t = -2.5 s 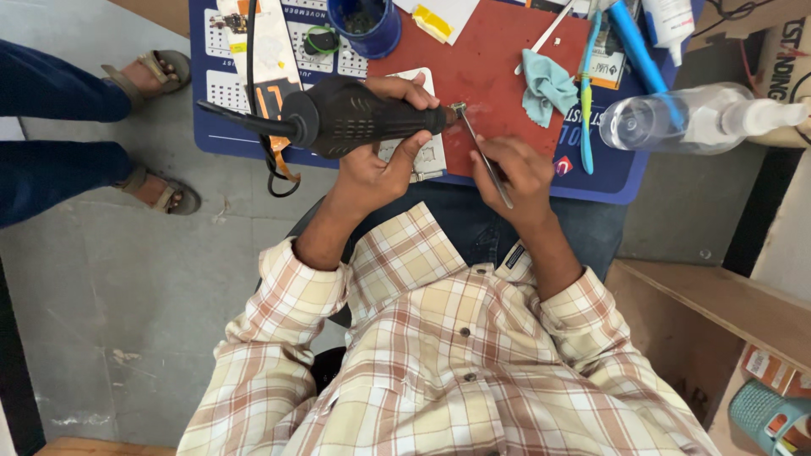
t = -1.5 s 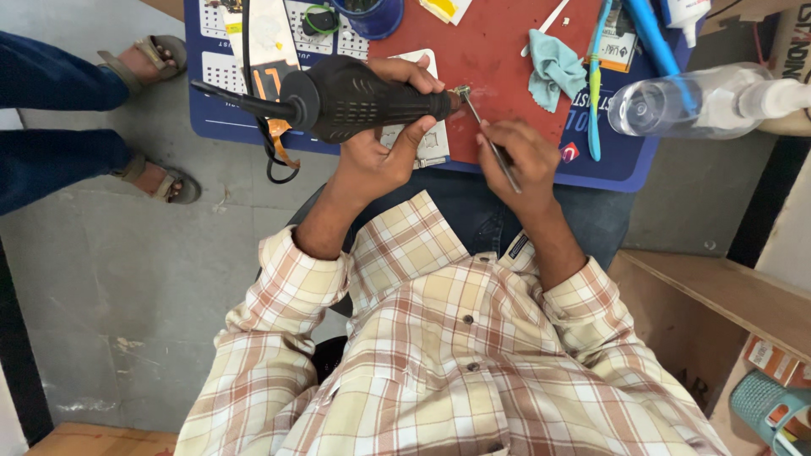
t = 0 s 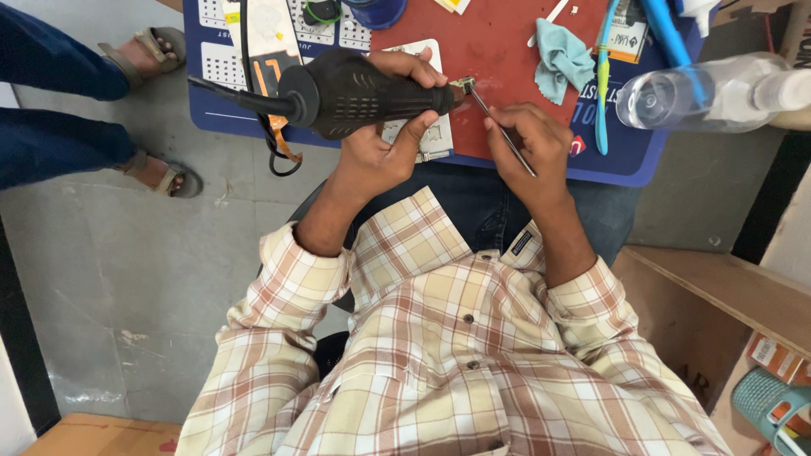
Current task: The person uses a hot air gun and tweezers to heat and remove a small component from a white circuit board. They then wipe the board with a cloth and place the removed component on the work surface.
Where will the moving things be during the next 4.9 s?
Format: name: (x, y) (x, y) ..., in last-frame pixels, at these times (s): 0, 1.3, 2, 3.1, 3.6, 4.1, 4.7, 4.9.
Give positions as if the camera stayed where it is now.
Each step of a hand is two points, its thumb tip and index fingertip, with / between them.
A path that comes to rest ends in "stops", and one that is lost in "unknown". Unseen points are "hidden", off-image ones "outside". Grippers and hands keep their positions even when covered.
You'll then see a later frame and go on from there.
right hand: (490, 120)/(494, 116) (490, 133)/(498, 126) (490, 122)/(496, 122) (489, 113)/(496, 115) (488, 134)/(495, 133) (493, 123)/(502, 122) (494, 116)/(505, 119) (489, 128)/(498, 124)

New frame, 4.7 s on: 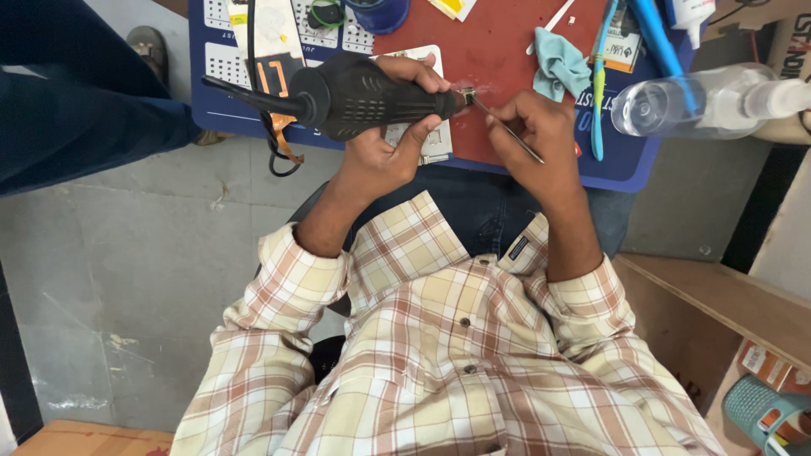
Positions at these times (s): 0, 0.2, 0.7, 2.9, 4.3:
black hot air gun: (370, 98) (368, 97) (367, 95) (129, 113) (158, 118)
metal tweezers: (509, 132) (501, 143) (491, 152) hidden (481, 81)
left hand: (439, 113)/(428, 83) (438, 111)/(426, 81) (440, 111)/(428, 81) (213, 135)/(178, 110) (216, 132)/(141, 91)
right hand: (494, 119)/(505, 123) (489, 130)/(498, 127) (484, 148)/(491, 149) unknown

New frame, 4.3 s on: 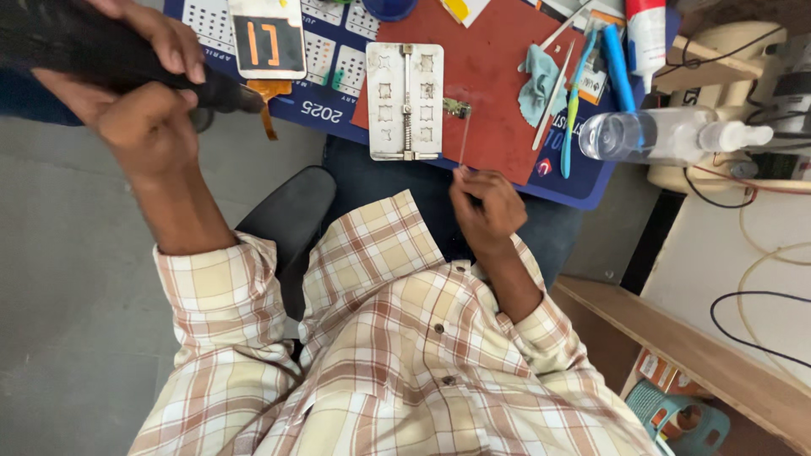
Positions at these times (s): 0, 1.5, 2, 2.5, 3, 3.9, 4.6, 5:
black hot air gun: (108, 53) (97, 62) (93, 59) (85, 58) (67, 29) (56, 28) (41, 27) (29, 15)
thin flat applicator stick: (464, 139) (449, 143) (496, 127) (488, 102) (477, 94) (484, 90) (485, 93) (480, 96)
left hand: (178, 87)/(97, 13) (188, 84)/(96, 29) (187, 89)/(106, 31) (189, 93)/(47, 16) (182, 79)/(113, 2) (183, 84)/(116, 6) (180, 79)/(107, 3) (180, 75)/outside
right hand: (458, 170)/(467, 184) (446, 171)/(454, 168) (511, 146)/(509, 143) (525, 100)/(515, 95) (516, 74)/(498, 74) (528, 84)/(509, 76) (524, 92)/(510, 85) (515, 98)/(510, 90)

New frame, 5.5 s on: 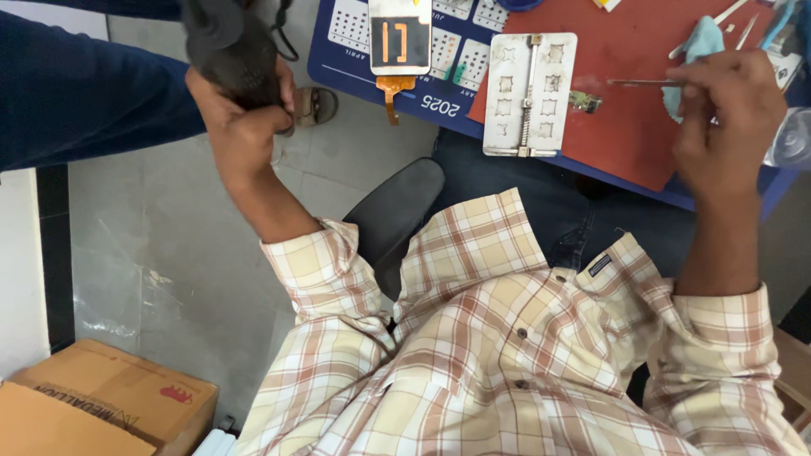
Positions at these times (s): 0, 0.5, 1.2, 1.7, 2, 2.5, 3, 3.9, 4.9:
black hot air gun: (236, 56) (252, 72) (253, 74) (251, 68) (252, 67) (256, 70) (211, 81) (459, 60) (504, 98)
metal tweezers: (743, 38) (743, 38) (743, 38) (743, 38) (743, 38) (743, 38) (743, 38) (809, 62) (685, 173)
thin flat applicator stick: (644, 84) (641, 99) (621, 132) (609, 137) (603, 135) (603, 144) hidden hidden hidden
left hand: (283, 111)/(267, 71) (295, 129)/(280, 79) (310, 120)/(285, 80) (308, 119)/(279, 65) (307, 117)/(268, 59) (305, 125)/(274, 68) (277, 133)/(244, 79) (525, 102)/(485, 38) (566, 126)/(535, 74)
right hand: (695, 81)/(678, 80) (668, 104)/(671, 109) (631, 146)/(643, 150) (611, 160)/(620, 164) (604, 160)/(614, 163) (601, 166)/(610, 168) outside (700, 90)/(742, 67) (658, 196)/(646, 158)

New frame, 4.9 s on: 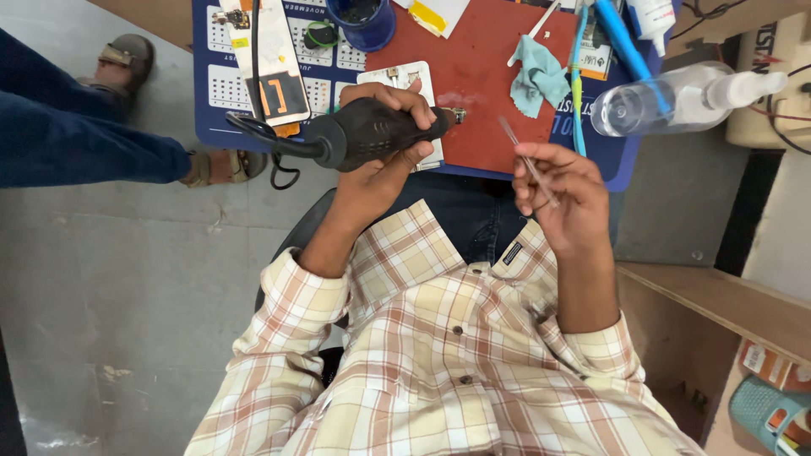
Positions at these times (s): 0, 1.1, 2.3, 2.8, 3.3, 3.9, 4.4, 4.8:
metal tweezers: (530, 163) (485, 177) (485, 172) stops
right hand: (544, 180)/(525, 151) (472, 159)/(481, 157) (473, 154)/(480, 152) (468, 154)/(477, 151) (468, 163)/(473, 154) stops

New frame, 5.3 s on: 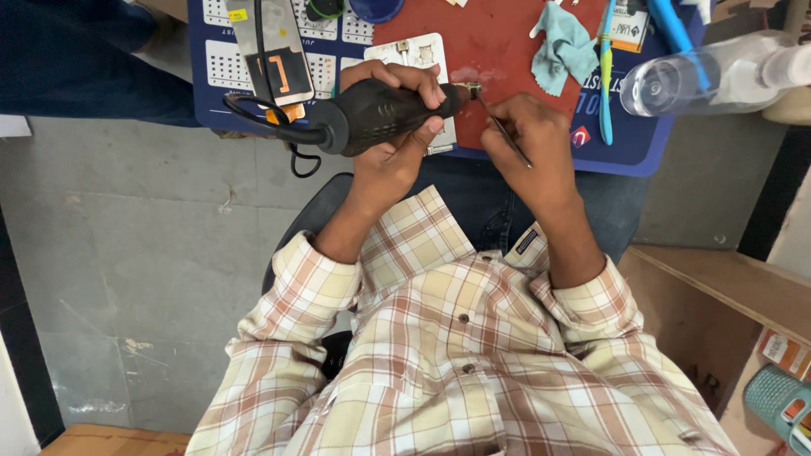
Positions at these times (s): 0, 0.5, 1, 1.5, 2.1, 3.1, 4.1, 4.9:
metal tweezers: (504, 133) (518, 125) (523, 114) (513, 135) (516, 136) (525, 124) (505, 148) (495, 156)
right hand: (492, 128)/(497, 117) (501, 117)/(502, 111) (507, 110)/(505, 103) (503, 126)/(505, 120) (504, 125)/(503, 116) (513, 115)/(509, 108) (498, 139)/(505, 126) (490, 149)/(493, 135)

